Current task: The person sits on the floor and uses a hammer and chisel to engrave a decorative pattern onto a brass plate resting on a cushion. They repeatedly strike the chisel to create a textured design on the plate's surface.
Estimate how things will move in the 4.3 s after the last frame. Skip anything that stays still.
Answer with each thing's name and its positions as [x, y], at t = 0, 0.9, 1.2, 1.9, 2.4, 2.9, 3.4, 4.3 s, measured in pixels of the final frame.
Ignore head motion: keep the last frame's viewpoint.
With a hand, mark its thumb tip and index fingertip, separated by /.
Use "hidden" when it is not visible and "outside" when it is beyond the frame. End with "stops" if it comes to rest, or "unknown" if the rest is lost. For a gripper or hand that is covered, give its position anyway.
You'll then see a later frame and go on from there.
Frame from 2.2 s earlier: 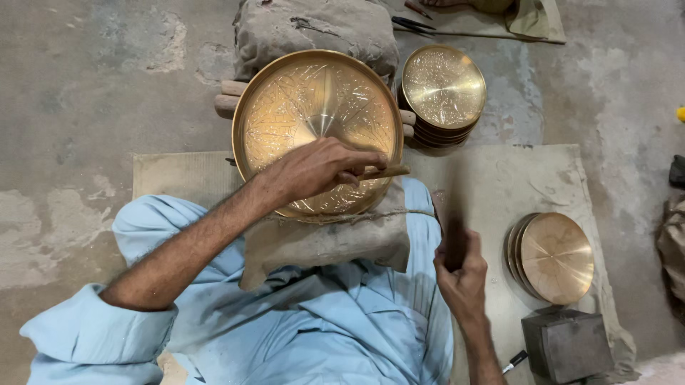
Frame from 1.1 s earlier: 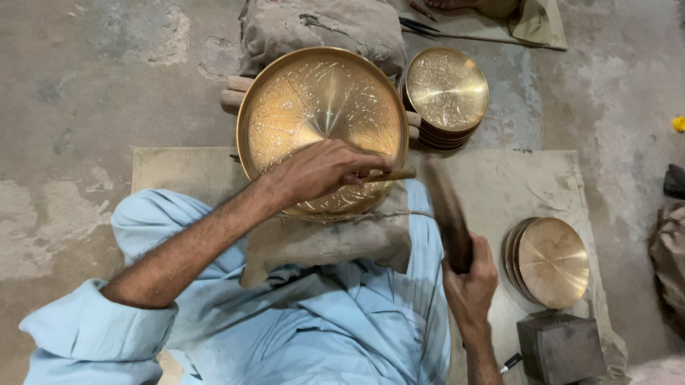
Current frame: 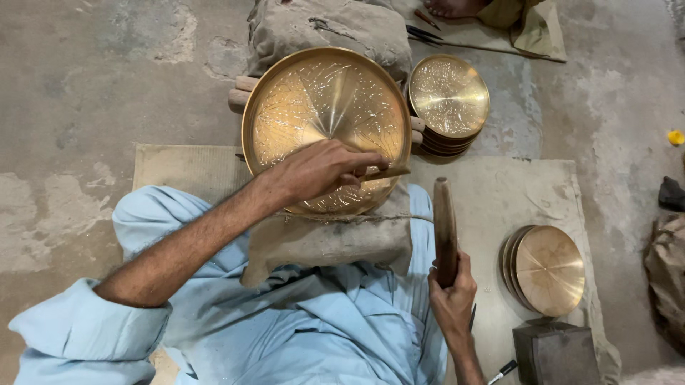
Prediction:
small metal chisel: [377, 174] [382, 185] [383, 193] [375, 171] [377, 183] [378, 197] [373, 179] [374, 186]
long wooden mallet stick: [445, 237] [481, 236] [435, 239] [448, 222] [484, 230] [472, 260] [457, 229] [436, 231]
left hand: [363, 181]/[386, 168] [363, 177]/[386, 177] [361, 179]/[383, 185] [359, 182]/[387, 162] [362, 181]/[385, 174] [359, 183]/[380, 187] [354, 183]/[380, 170] [350, 176]/[376, 177]
right hand: [434, 268]/[451, 246] [444, 253]/[467, 239] [433, 269]/[449, 243] [443, 255]/[460, 227] [444, 248]/[469, 236] [437, 262]/[465, 247] [441, 253]/[459, 231] [440, 262]/[451, 235]

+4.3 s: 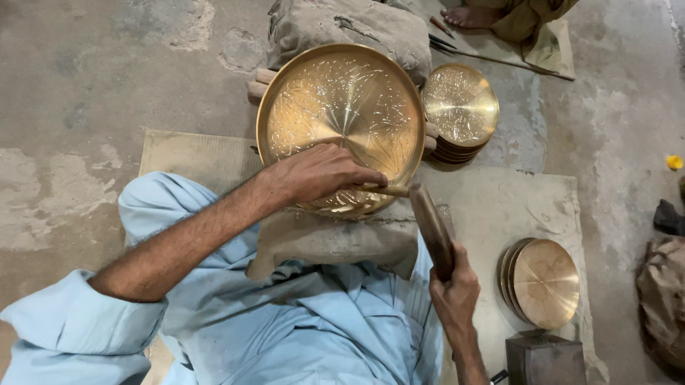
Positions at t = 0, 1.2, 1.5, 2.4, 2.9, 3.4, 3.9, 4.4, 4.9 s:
small metal chisel: [381, 189] [376, 184] [377, 193] [293, 142] [293, 145] [290, 147] [289, 144] [293, 145] [295, 144]
long wooden mallet stick: [435, 237] [441, 224] [453, 244] [467, 227] [433, 153] [391, 106] [409, 91] [408, 94] [391, 91]
left hand: [359, 177]/[384, 180] [354, 174]/[380, 175] [357, 186]/[375, 186] [309, 164]/[283, 129] [309, 162]/[290, 135] [306, 164]/[282, 136] [307, 161]/[283, 134] [310, 164]/[289, 140] [311, 161]/[290, 137]
right hand: [436, 268]/[450, 243] [445, 258]/[458, 234] [434, 259]/[457, 243] [416, 252]/[425, 238] [445, 197]/[460, 150] [419, 121]/[385, 78] [416, 97]/[358, 73] [412, 99]/[361, 73] [424, 105]/[377, 60]

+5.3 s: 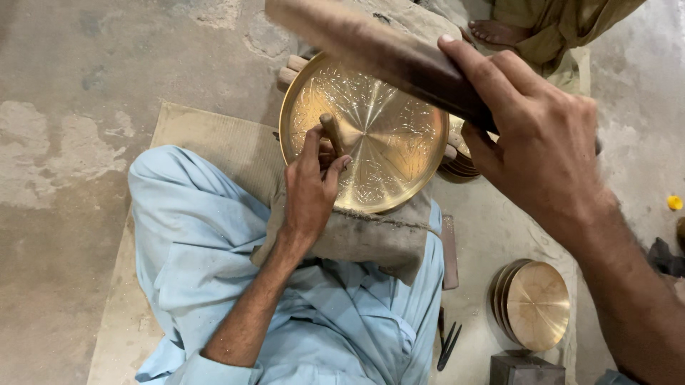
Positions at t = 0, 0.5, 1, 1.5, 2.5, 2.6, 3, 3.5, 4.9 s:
small metal chisel: [335, 138] [336, 138] [344, 136] [347, 115] [401, 162] [400, 160] [404, 157] [402, 155] [389, 153]
long wooden mallet stick: [433, 75] [432, 83] [452, 96] [487, 139] [475, 201] [470, 193] [460, 190] [456, 189] [503, 178]
left hand: [347, 159]/[331, 128] [347, 156]/[333, 130] [351, 159]/[338, 128] [356, 146]/[338, 89] [375, 165]/[404, 155] [376, 165]/[404, 153] [378, 166]/[408, 148] [378, 159]/[409, 140] [368, 166]/[395, 138]
right hand: [471, 114]/[459, 44] [455, 100]/[443, 46] [474, 115]/[470, 55] [495, 194]/[521, 140] [467, 234]/[496, 197] [471, 232]/[497, 196] [466, 235]/[485, 190] [467, 233]/[482, 191] [473, 207]/[509, 176]

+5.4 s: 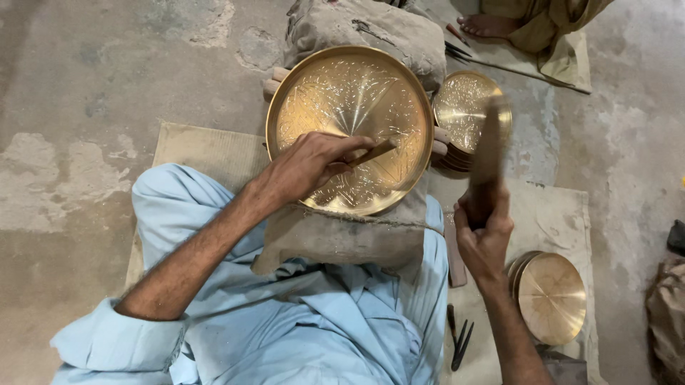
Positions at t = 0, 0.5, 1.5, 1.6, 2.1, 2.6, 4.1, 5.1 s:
small metal chisel: [369, 155] [369, 157] [359, 151] [362, 157] [361, 159] [358, 160] [319, 149] [360, 124]
long wooden mallet stick: [487, 171] [487, 164] [452, 153] [488, 158] [458, 173] [453, 168] [430, 138] [459, 124]
left hand: [349, 170]/[373, 142] [347, 172]/[371, 142] [344, 172]/[359, 136] [345, 175]/[366, 141] [339, 179]/[365, 149] [341, 175]/[368, 146] [320, 161]/[317, 131] [359, 153]/[361, 115]
right hand: [462, 202]/[489, 172] [460, 199]/[490, 163] [471, 199]/[480, 150] [465, 195]/[497, 155] [456, 209]/[477, 165] [452, 206]/[469, 162] [463, 164]/[433, 109] [466, 174]/[487, 121]

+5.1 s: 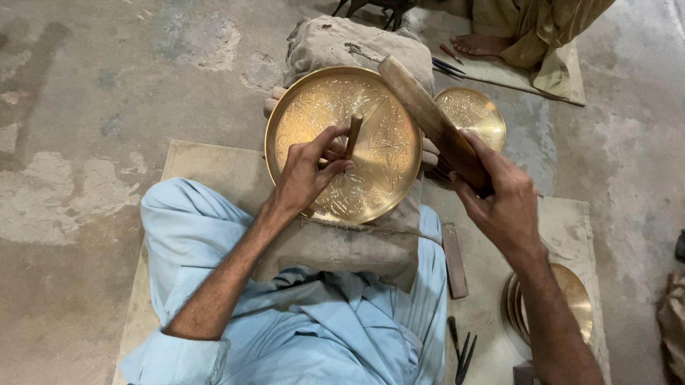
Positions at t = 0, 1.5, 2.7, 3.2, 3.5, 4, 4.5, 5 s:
small metal chisel: [352, 139] [366, 150] [357, 147] [359, 147] [366, 149] [372, 157] [376, 164] [357, 144]
long wooden mallet stick: [443, 134] [461, 141] [451, 160] [455, 136] [449, 157] [442, 169] [434, 177] [441, 157]
left hand: [352, 165]/[353, 130] [352, 171]/[367, 140] [350, 167]/[358, 140] [351, 169]/[360, 138] [354, 171]/[366, 136] [353, 175]/[373, 143] [353, 180]/[380, 153] [346, 166]/[355, 135]
right hand: [454, 180]/[468, 130] [468, 180]/[482, 128] [477, 191]/[458, 139] [467, 183]/[471, 121] [476, 185]/[462, 139] [465, 205]/[458, 158] [455, 220]/[453, 174] [456, 204]/[466, 155]

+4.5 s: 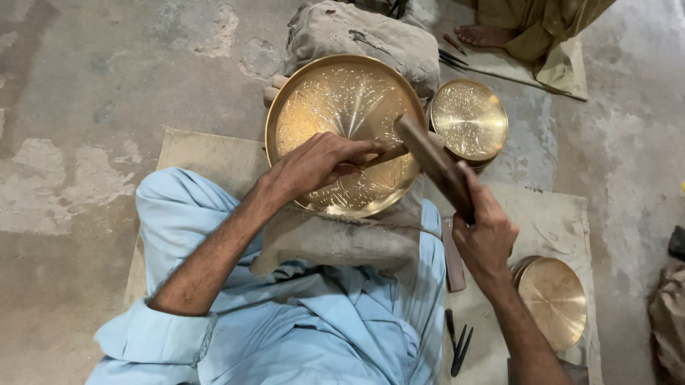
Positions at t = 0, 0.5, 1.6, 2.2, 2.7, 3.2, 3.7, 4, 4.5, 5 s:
small metal chisel: [382, 157] [363, 135] [368, 139] [370, 151] [365, 144] [358, 140] [362, 142] [366, 142] [374, 150] [380, 161]
long wooden mallet stick: [441, 171] [450, 151] [472, 93] [426, 150] [450, 139] [449, 136] [456, 116] [442, 144] [443, 157] [461, 181]
left hand: [358, 173]/[387, 145] [352, 158]/[361, 127] [354, 164]/[366, 128] [353, 168]/[375, 137] [354, 166]/[365, 137] [352, 160]/[360, 129] [356, 165]/[362, 134] [356, 164]/[364, 135] [357, 171]/[374, 139] [357, 174]/[382, 145]
right hand: [461, 216]/[461, 169] [462, 200]/[476, 150] [460, 157]/[482, 115] [459, 197]/[457, 152] [468, 185]/[470, 145] [458, 182]/[473, 133] [469, 172]/[481, 108] [467, 177]/[451, 131] [459, 198]/[458, 148] [451, 202]/[466, 168]

